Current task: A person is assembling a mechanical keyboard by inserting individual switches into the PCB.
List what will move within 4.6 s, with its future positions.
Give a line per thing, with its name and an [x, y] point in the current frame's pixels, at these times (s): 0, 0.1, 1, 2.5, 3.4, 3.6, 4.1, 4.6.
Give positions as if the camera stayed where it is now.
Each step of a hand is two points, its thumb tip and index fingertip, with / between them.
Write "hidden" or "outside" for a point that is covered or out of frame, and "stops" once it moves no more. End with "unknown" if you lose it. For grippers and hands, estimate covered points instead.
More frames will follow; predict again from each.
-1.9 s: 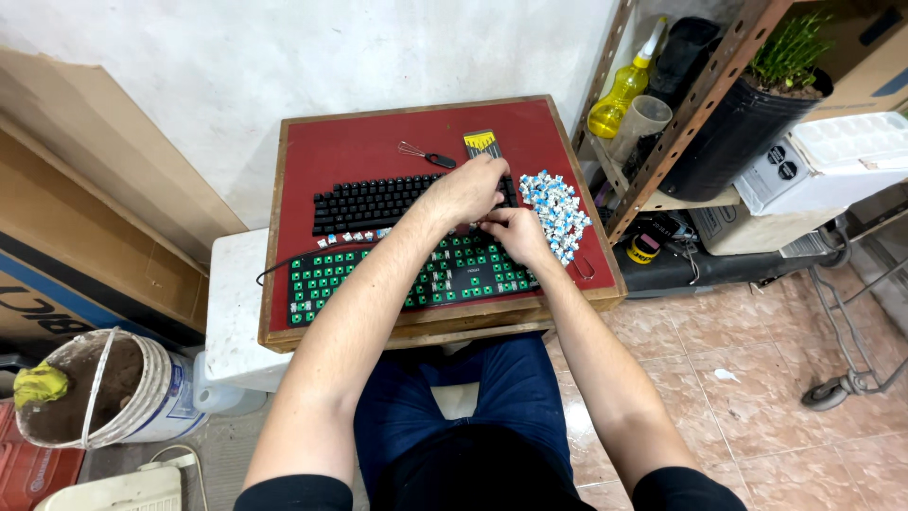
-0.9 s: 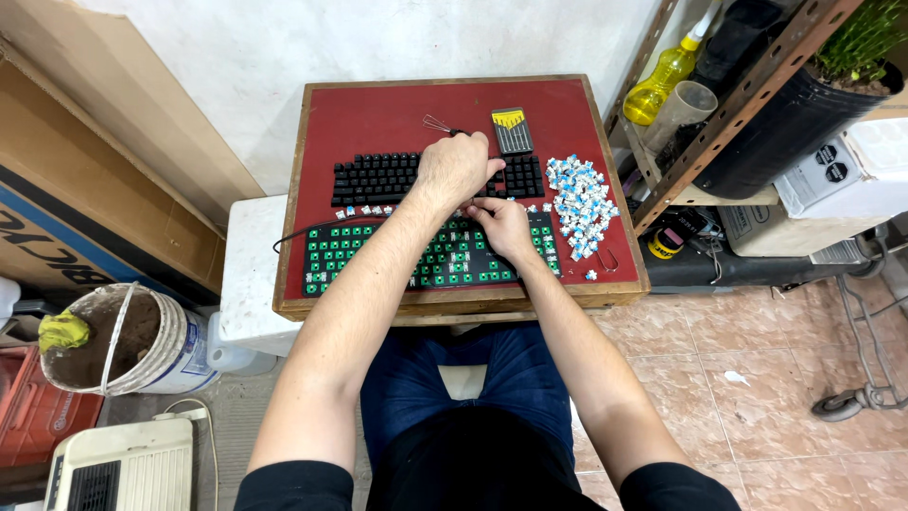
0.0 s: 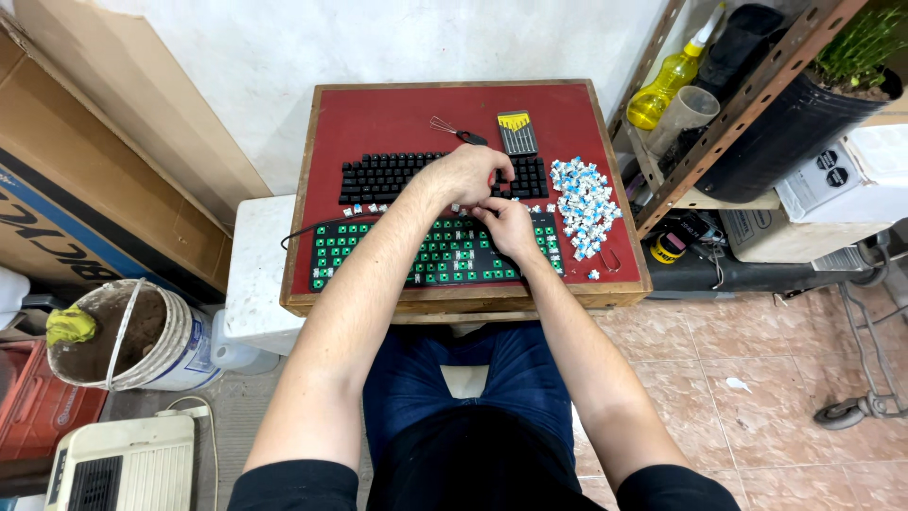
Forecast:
left hand: [486, 197]/[507, 183] [497, 191]/[499, 165] [512, 175]/[479, 159] [521, 185]/[490, 164] [511, 149]/[477, 164] [493, 168]/[475, 163] [484, 195]/[501, 189] [499, 181]/[499, 178]

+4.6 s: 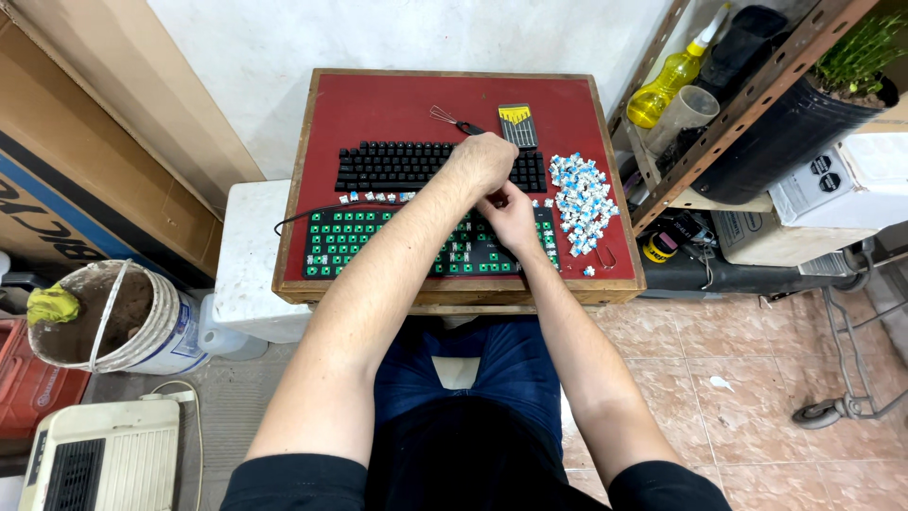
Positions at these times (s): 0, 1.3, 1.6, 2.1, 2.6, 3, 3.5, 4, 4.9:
left hand: [499, 172]/[498, 169] [490, 181]/[491, 171] [497, 164]/[478, 157] [483, 175]/[490, 168] [481, 203]/[480, 176] [490, 202]/[490, 197] [493, 202]/[491, 197] [492, 204]/[493, 199] [488, 202]/[485, 198]
right hand: [474, 198]/[480, 190] [466, 205]/[468, 197] [470, 203]/[469, 200] [505, 188]/[498, 182] [490, 173]/[479, 142] [482, 180]/[478, 163] [481, 180]/[483, 163] [485, 169]/[499, 161] [492, 171]/[481, 154]

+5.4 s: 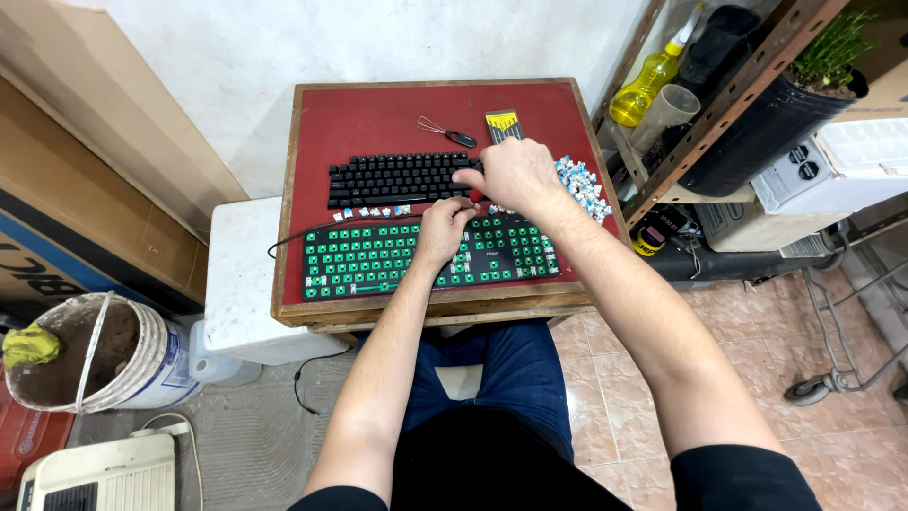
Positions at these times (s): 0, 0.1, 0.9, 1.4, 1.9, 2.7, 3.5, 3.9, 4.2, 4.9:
red and black screwdriver: [477, 187] [476, 179] [440, 172] [419, 172] [417, 176] [423, 195] [424, 196] [424, 196] [420, 192] [421, 189]
left hand: [476, 209]/[476, 204] [476, 208]/[475, 203] [447, 209]/[448, 198] [428, 208]/[427, 197] [427, 213]/[427, 204] stops
right hand: [460, 178]/[491, 171] [463, 183]/[475, 168] [438, 178]/[433, 162] [420, 179]/[411, 166] [419, 188]/[411, 174] [418, 188]/[424, 178] [391, 189]/[431, 180] [410, 192]/[425, 178] [415, 198]/[413, 176] [413, 184]/[417, 174]

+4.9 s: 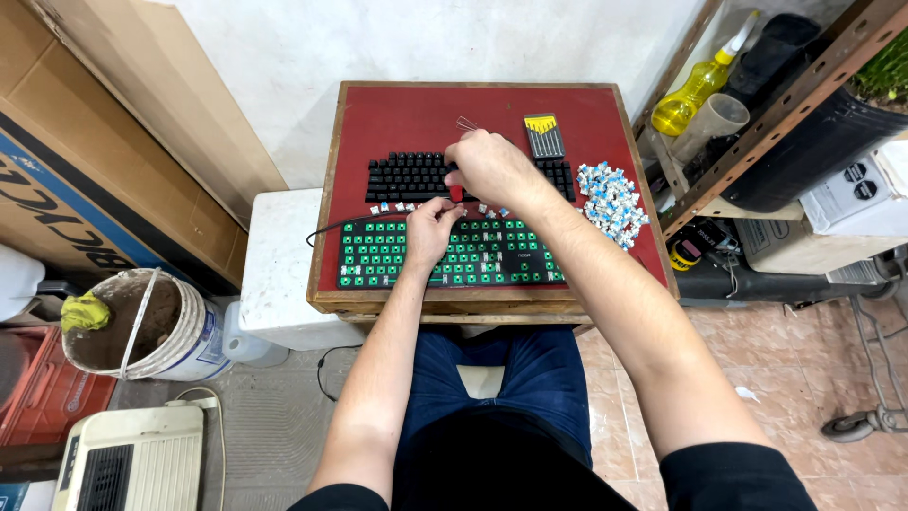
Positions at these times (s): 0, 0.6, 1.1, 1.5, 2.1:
right hand: [448, 182]/[453, 172] [442, 184]/[461, 175] [447, 185]/[459, 175] [448, 190]/[454, 178] [450, 185]/[452, 145]

